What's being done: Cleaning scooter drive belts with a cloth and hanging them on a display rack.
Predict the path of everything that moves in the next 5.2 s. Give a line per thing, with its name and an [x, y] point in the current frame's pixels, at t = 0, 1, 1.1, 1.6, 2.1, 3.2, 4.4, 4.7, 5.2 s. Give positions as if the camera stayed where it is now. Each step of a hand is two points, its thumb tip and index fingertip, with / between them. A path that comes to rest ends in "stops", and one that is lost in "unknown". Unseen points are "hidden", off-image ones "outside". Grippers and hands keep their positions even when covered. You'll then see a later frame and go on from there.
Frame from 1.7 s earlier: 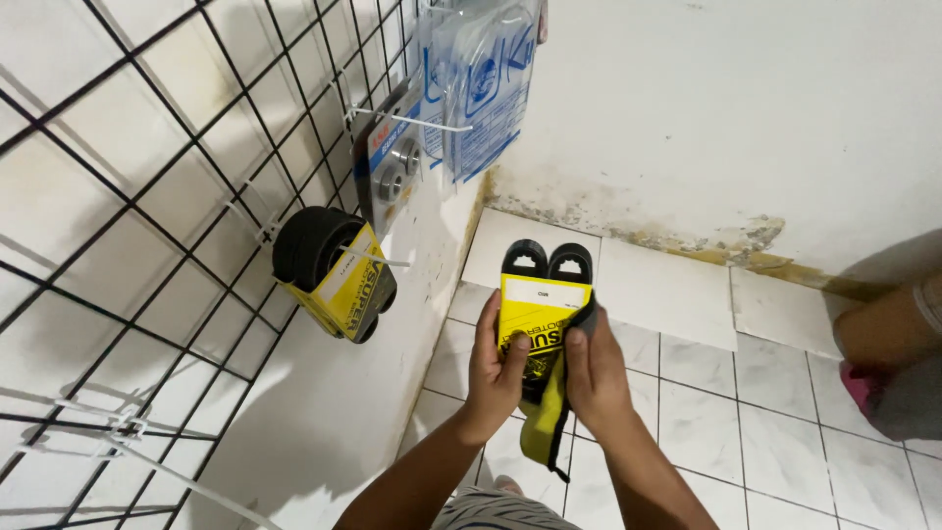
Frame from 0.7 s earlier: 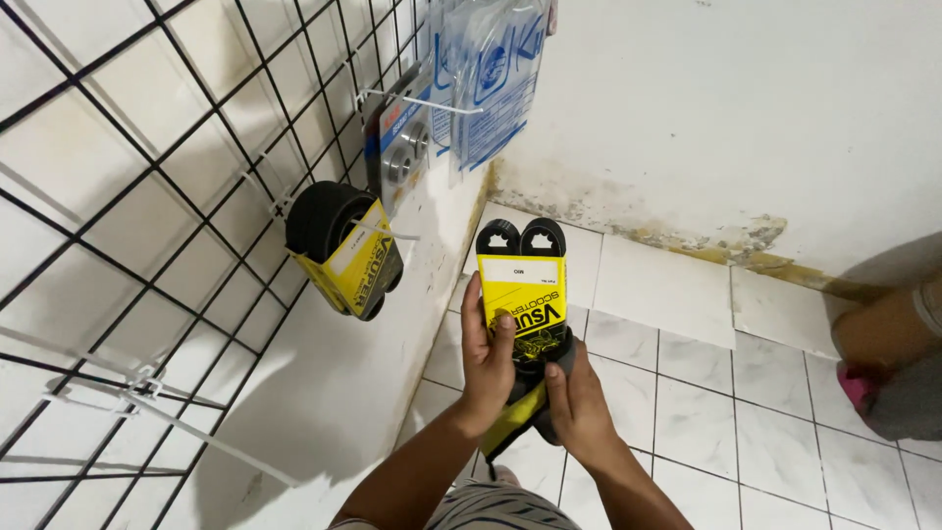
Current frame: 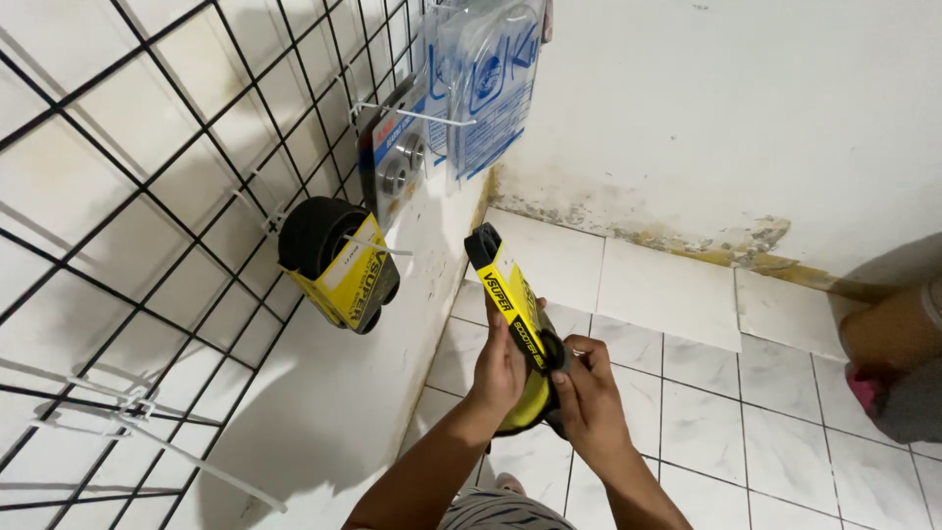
scooter belt in yellow sleeve: [515, 306] [546, 326] [548, 332] [565, 310] [539, 289] [531, 299] [520, 310] [511, 319] [547, 372]
yellow and grey cloth: [536, 400] [551, 387] [561, 413] [547, 353] [534, 362] [525, 351] [524, 400] [531, 390] [548, 434]
left hand: [498, 318]/[502, 275] [507, 327]/[549, 319] [514, 322]/[558, 329] [517, 314]/[543, 327] [495, 281]/[540, 271] [489, 308]/[520, 311] [468, 306]/[525, 283] [478, 352]/[504, 295] [533, 434]/[532, 341]
right hand: [558, 377]/[549, 367] [527, 361]/[543, 304] [529, 345]/[549, 289] [521, 360]/[533, 308] [506, 387]/[508, 342] [519, 354]/[515, 308] [527, 412]/[502, 387] [533, 400]/[551, 345] [616, 338]/[590, 336]

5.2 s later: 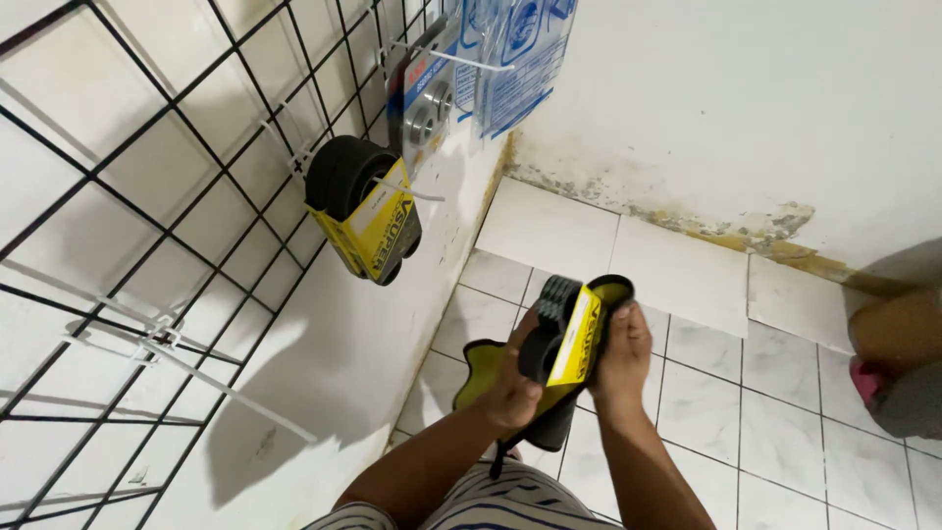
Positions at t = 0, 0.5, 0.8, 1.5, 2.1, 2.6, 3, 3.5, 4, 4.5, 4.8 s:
scooter belt in yellow sleeve: [565, 336] [558, 339] [549, 335] [561, 319] [572, 311] [571, 299] [575, 255] [589, 245] [579, 210] [543, 171] [495, 142]
yellow and grey cloth: [556, 400] [632, 338] [595, 353] [614, 341] [613, 344] [629, 308] [609, 280] [580, 340] [562, 330] [541, 301] [523, 303]
left hand: [549, 397]/[551, 305] [524, 354]/[518, 324] [532, 354]/[530, 325] [506, 333]/[505, 313] [523, 342]/[523, 317] [518, 323]/[514, 297] [519, 298]/[533, 271] [555, 323]/[527, 262] [546, 301]/[524, 245] [532, 267]/[493, 220] [509, 242]/[464, 195]
right hand: [630, 308]/[604, 305] [640, 314]/[624, 319] [606, 331]/[598, 312] [651, 311]/[658, 279] [660, 296]/[667, 259] [679, 261]/[661, 238] [599, 290]/[614, 248] [612, 286]/[630, 241] [596, 286]/[611, 238] [565, 265]/[575, 223] [560, 254]/[531, 217]

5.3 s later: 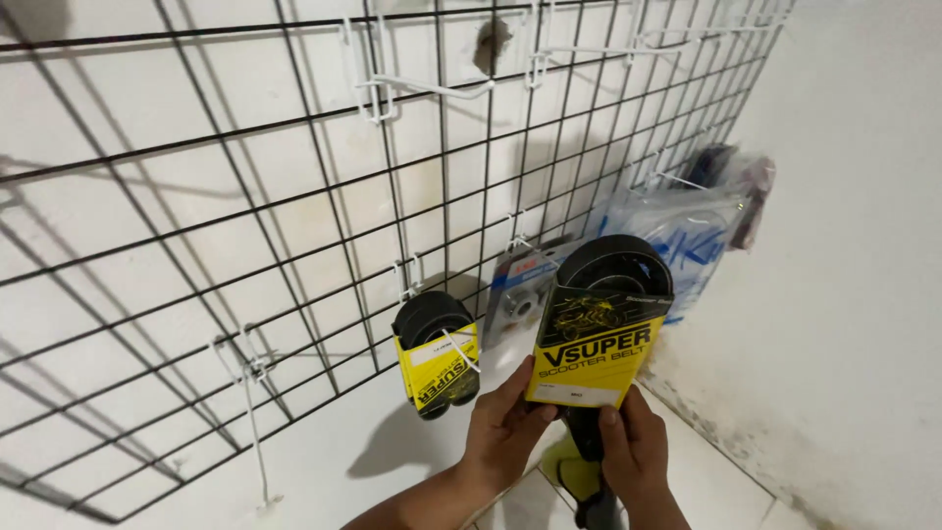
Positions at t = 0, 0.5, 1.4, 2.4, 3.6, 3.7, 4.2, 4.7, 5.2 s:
scooter belt in yellow sleeve: [596, 333] [616, 307] [637, 120] outside outside outside outside outside outside
yellow and grey cloth: [580, 474] [604, 481] [623, 441] [541, 405] [492, 385] [486, 388] [471, 383] [466, 371] [477, 379]
left hand: [550, 416]/[536, 358] [550, 403]/[532, 334] [541, 259]/[490, 160] [398, 150]/[318, 24] [347, 95]/outside [334, 83]/outside [314, 78]/outside [295, 59]/outside [232, 46]/outside
right hand: [610, 414]/[601, 387] [615, 391]/[603, 369] [632, 252]/[603, 259] [524, 148]/[502, 111] [475, 88]/[455, 78] [470, 80]/[452, 73] [452, 70]/[430, 55] [447, 35]/[433, 17] outside/[420, 29]

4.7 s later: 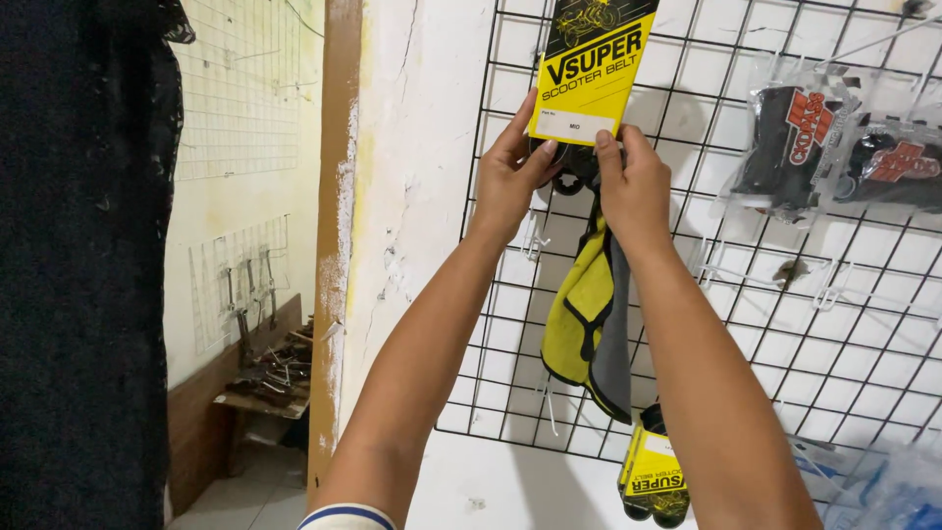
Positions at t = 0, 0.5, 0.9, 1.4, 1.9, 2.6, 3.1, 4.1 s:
scooter belt in yellow sleeve: [592, 68] [572, 48] [560, 39] [560, 69] [555, 63] [549, 57] [543, 68] [485, 74]
yellow and grey cloth: [589, 318] [592, 315] [583, 322] [591, 333] [573, 322] [573, 334] [576, 339] hidden
left hand: [551, 148]/[532, 92] [535, 132]/[512, 71] [523, 130]/[495, 72] [526, 138]/[500, 94] [523, 147]/[500, 96] [497, 151]/[491, 105] [496, 162]/[487, 114] [456, 435]/[462, 437]
right hand: [604, 138]/[605, 137] [595, 119]/[595, 138] [586, 120]/[580, 144] [588, 125]/[585, 161] [575, 139]/[572, 159] [566, 156]/[563, 156] [565, 164]/[560, 160] unknown

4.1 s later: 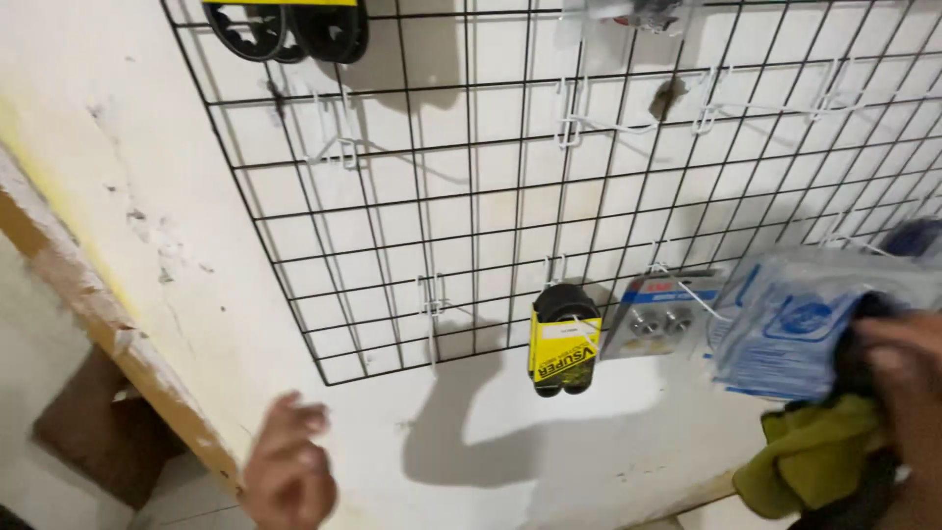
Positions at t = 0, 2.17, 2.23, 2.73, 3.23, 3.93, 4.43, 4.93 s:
scooter belt in yellow sleeve: [287, 22] [705, 365] [708, 363] [698, 371] hidden hidden hidden hidden
yellow and grey cloth: hidden hidden hidden outside [645, 403] [728, 472] [715, 491] outside
scooter belt in yellow sleeve: [564, 343] [704, 367] [708, 368] [700, 379] [703, 409] [672, 418] [668, 438] [659, 488]
left hand: [323, 439]/[322, 442] [670, 416]/[671, 372] [676, 421]/[673, 378] [677, 428]/[676, 385] [681, 455]/[684, 407] [643, 521]/[659, 421] outside/[668, 452] outside/[657, 508]

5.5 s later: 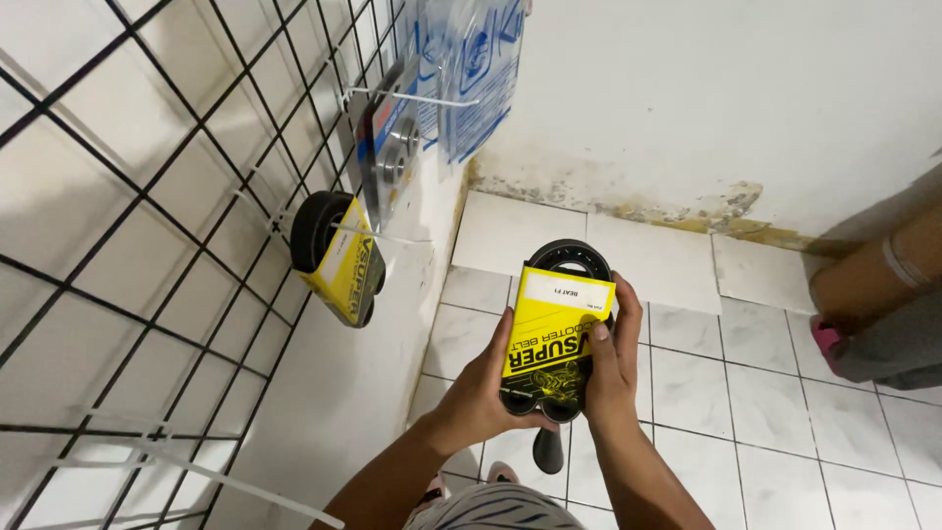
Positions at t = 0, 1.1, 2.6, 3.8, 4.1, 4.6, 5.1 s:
yellow and grey cloth: [549, 445] [583, 380] [555, 299] [548, 288] [546, 306] [545, 294] [526, 308]
scooter belt in yellow sleeve: [556, 331] [539, 340] [532, 287] [533, 257] [532, 274] [550, 262] [530, 265]
left hand: [550, 432]/[507, 311] [527, 433]/[493, 317] [524, 370]/[495, 280] [511, 342]/[495, 265] [509, 349]/[501, 272] [526, 356]/[513, 287] [511, 358]/[497, 276]
right hand: [595, 330]/[610, 281] [573, 338]/[602, 294] [532, 326]/[516, 279] [504, 329]/[498, 282] [523, 290]/[526, 238] [504, 310]/[502, 263] [497, 362]/[490, 317]

